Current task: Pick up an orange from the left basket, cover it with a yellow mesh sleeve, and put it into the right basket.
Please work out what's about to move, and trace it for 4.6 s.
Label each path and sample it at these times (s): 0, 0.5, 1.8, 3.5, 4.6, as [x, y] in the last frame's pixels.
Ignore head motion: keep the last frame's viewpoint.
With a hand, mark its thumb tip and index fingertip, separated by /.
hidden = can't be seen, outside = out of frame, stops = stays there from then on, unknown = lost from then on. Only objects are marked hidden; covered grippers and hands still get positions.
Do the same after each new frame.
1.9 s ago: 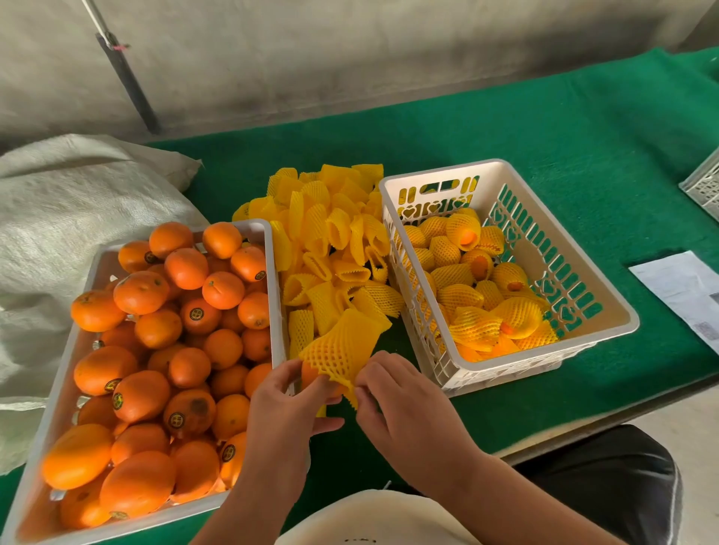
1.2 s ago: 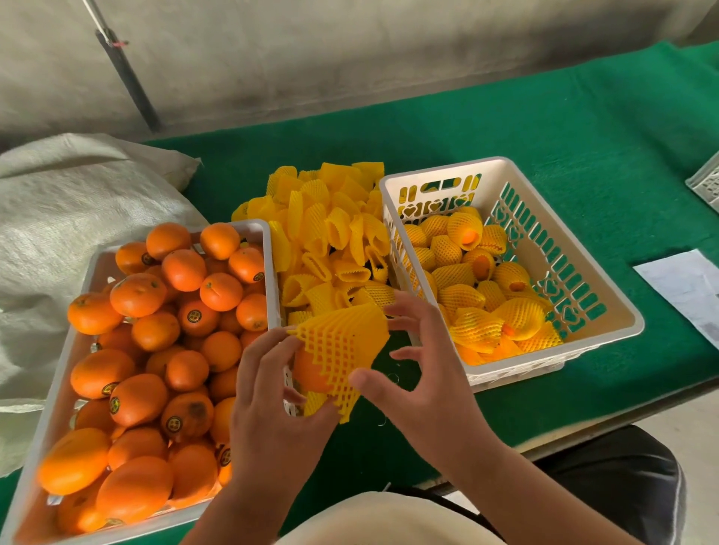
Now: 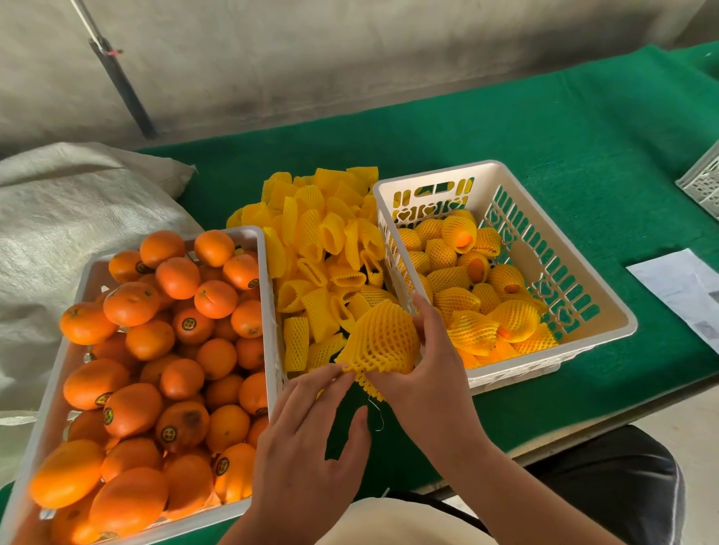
orange: [384, 340] [360, 358] [492, 264] [476, 273] [476, 273]
yellow mesh sleeve: [382, 339] [360, 356] [492, 262] [476, 272] [476, 272]
orange: [178, 278] [178, 278] [178, 278] [179, 276] [299, 322]
left hand: [366, 410]/[358, 374] [341, 340]/[351, 336] unknown
right hand: [350, 361]/[411, 287] [335, 405]/[366, 295] [476, 266]/[513, 242] [425, 320]/[423, 311] [359, 310]/[359, 286]

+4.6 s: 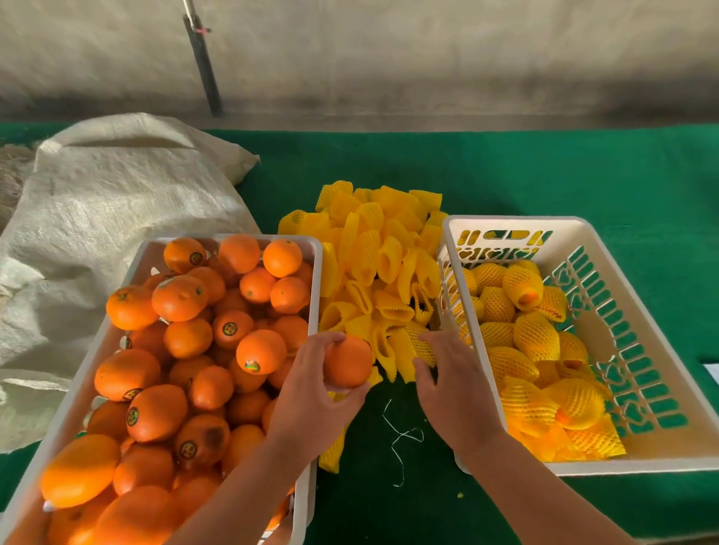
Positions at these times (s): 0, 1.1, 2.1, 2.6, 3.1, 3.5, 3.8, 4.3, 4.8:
orange: [348, 361] [360, 375] [416, 456] [410, 433] [404, 421] [401, 417] [383, 397] [427, 394] [591, 339]
yellow mesh sleeve: [404, 355] [402, 356] [413, 391] [418, 382] [414, 382] [411, 388] [386, 391] [426, 392] [591, 335]
left hand: [374, 389]/[346, 335] [385, 407]/[364, 348] [448, 492]/[427, 428] [462, 467]/[403, 400] [451, 450]/[385, 382] [445, 459]/[385, 384] [416, 445]/[374, 381] [435, 454]/[417, 411] [354, 433]/[334, 367]
right hand: [414, 360]/[418, 334] [397, 369]/[402, 349] [428, 449]/[433, 390] [405, 459]/[438, 399] [393, 466]/[436, 404] [394, 480]/[417, 423] [445, 494]/[444, 465] [452, 409]/[436, 383] [584, 332]/[620, 325]

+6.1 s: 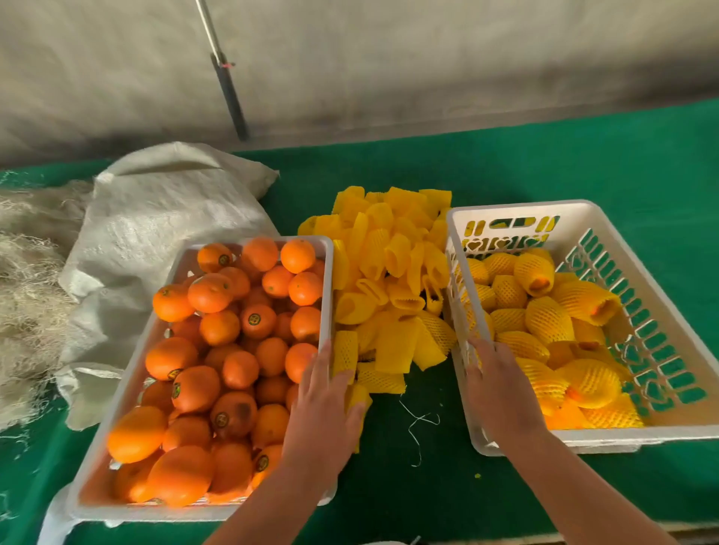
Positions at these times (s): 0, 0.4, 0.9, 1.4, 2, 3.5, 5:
orange: [301, 362] [302, 363] [285, 346] [321, 328] [341, 330] [367, 396] [429, 379]
yellow mesh sleeve: [395, 344] [395, 344] [395, 344] [395, 344] [395, 344] [415, 374] [430, 348]
left hand: [363, 397]/[352, 366] [298, 381]/[302, 335] [305, 355]/[279, 320] [334, 332]/[325, 307] [365, 337]/[339, 306] [371, 377]/[367, 373] [469, 388]/[397, 349]
right hand: [476, 368]/[469, 338] [466, 364]/[468, 339] [464, 365]/[468, 340] [460, 366]/[465, 336] [394, 371]/[398, 330] [438, 427]/[400, 403] [440, 420]/[440, 354]

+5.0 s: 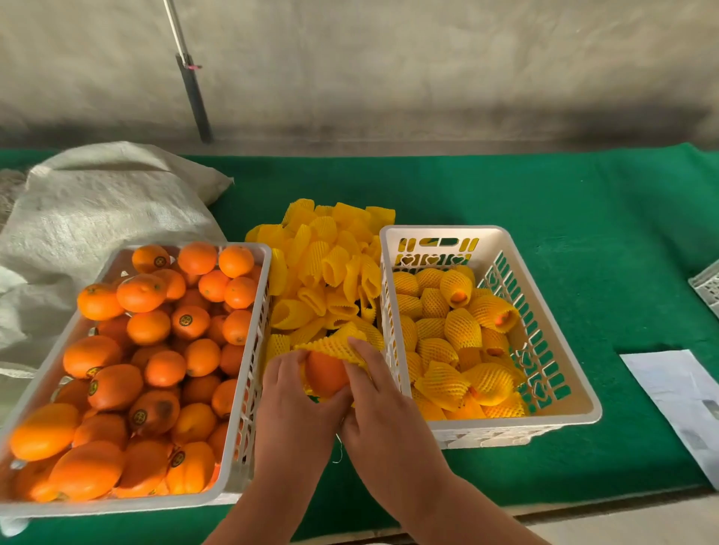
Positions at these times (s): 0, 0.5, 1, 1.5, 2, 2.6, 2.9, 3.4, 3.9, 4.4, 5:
orange: [327, 371] [340, 354] [321, 337] [351, 338] [374, 342] [389, 353] [441, 316] [424, 274] [425, 282] stops
yellow mesh sleeve: [335, 346] [346, 330] [327, 315] [356, 330] [376, 340] [392, 354] [442, 314] [425, 271] [425, 280] stops
left hand: [358, 379]/[309, 347] [367, 369]/[318, 323] [345, 357]/[301, 313] [364, 376]/[329, 330] [338, 320]/[339, 322] [382, 349]/[381, 345] [285, 383]/[248, 337] [270, 402]/[252, 341] [273, 412]/[250, 347] [277, 375]/[248, 335] [172, 379]/[171, 353]
right hand: [332, 405]/[339, 350] [339, 380]/[358, 322] [340, 381]/[352, 343] [333, 351]/[382, 295] [357, 368]/[399, 294] [390, 350]/[401, 317] [442, 300]/[459, 298] [415, 262]/[438, 261] [417, 281]/[443, 269] [374, 338]/[395, 308] [395, 349]/[398, 317]

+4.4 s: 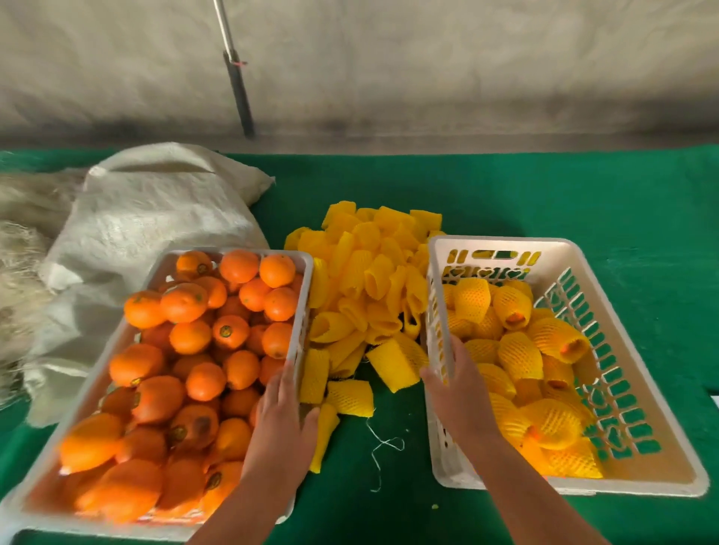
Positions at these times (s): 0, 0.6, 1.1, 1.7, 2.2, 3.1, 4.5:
orange: [206, 381] [200, 381] [207, 371] [277, 387] [312, 407] [319, 414] [311, 403]
yellow mesh sleeve: [397, 362] [397, 362] [397, 362] [397, 362] [392, 363] [373, 383] [354, 412]
left hand: [315, 402]/[285, 356] [208, 396]/[207, 368] [225, 382]/[203, 351] [255, 382]/[275, 377] [335, 430]/[311, 377] [343, 437]/[320, 384] [304, 396]/[324, 389]
right hand: [421, 366]/[445, 333] [443, 380]/[448, 344] [441, 380]/[449, 345] [382, 398]/[377, 376] [393, 393]/[387, 377] [370, 404]/[375, 379] [374, 466]/[356, 434]

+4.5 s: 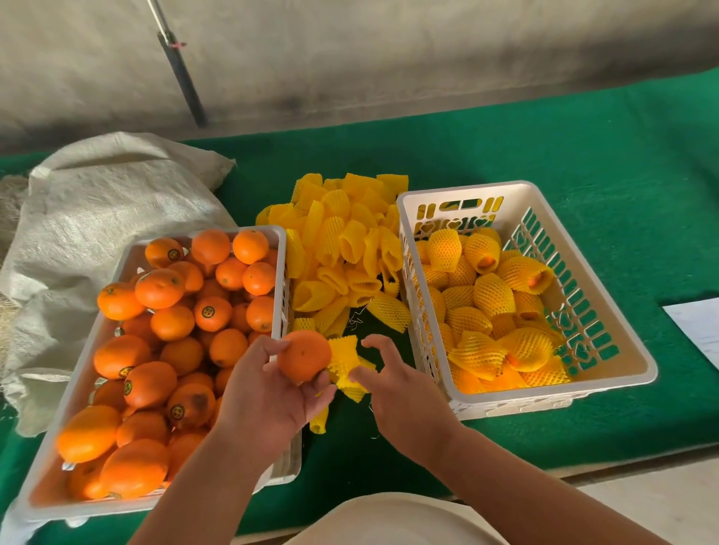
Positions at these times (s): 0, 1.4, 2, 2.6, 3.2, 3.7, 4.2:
orange: [303, 356] [339, 368] [310, 345] [341, 332] [366, 321] [351, 321] [373, 320]
yellow mesh sleeve: [347, 365] [356, 348] [319, 338] [344, 329] [363, 324] [350, 321] [373, 320]
left hand: [295, 347]/[314, 343] [356, 373]/[330, 351] [328, 351]/[294, 326] [349, 360]/[312, 319] [322, 364]/[332, 355] [349, 308]/[346, 305] [390, 345]/[355, 289]
right hand: [371, 406]/[350, 380] [340, 392]/[350, 344] [329, 405]/[311, 376] [306, 356]/[369, 275] [346, 337]/[397, 270] [337, 359]/[368, 266] [369, 317]/[378, 300]

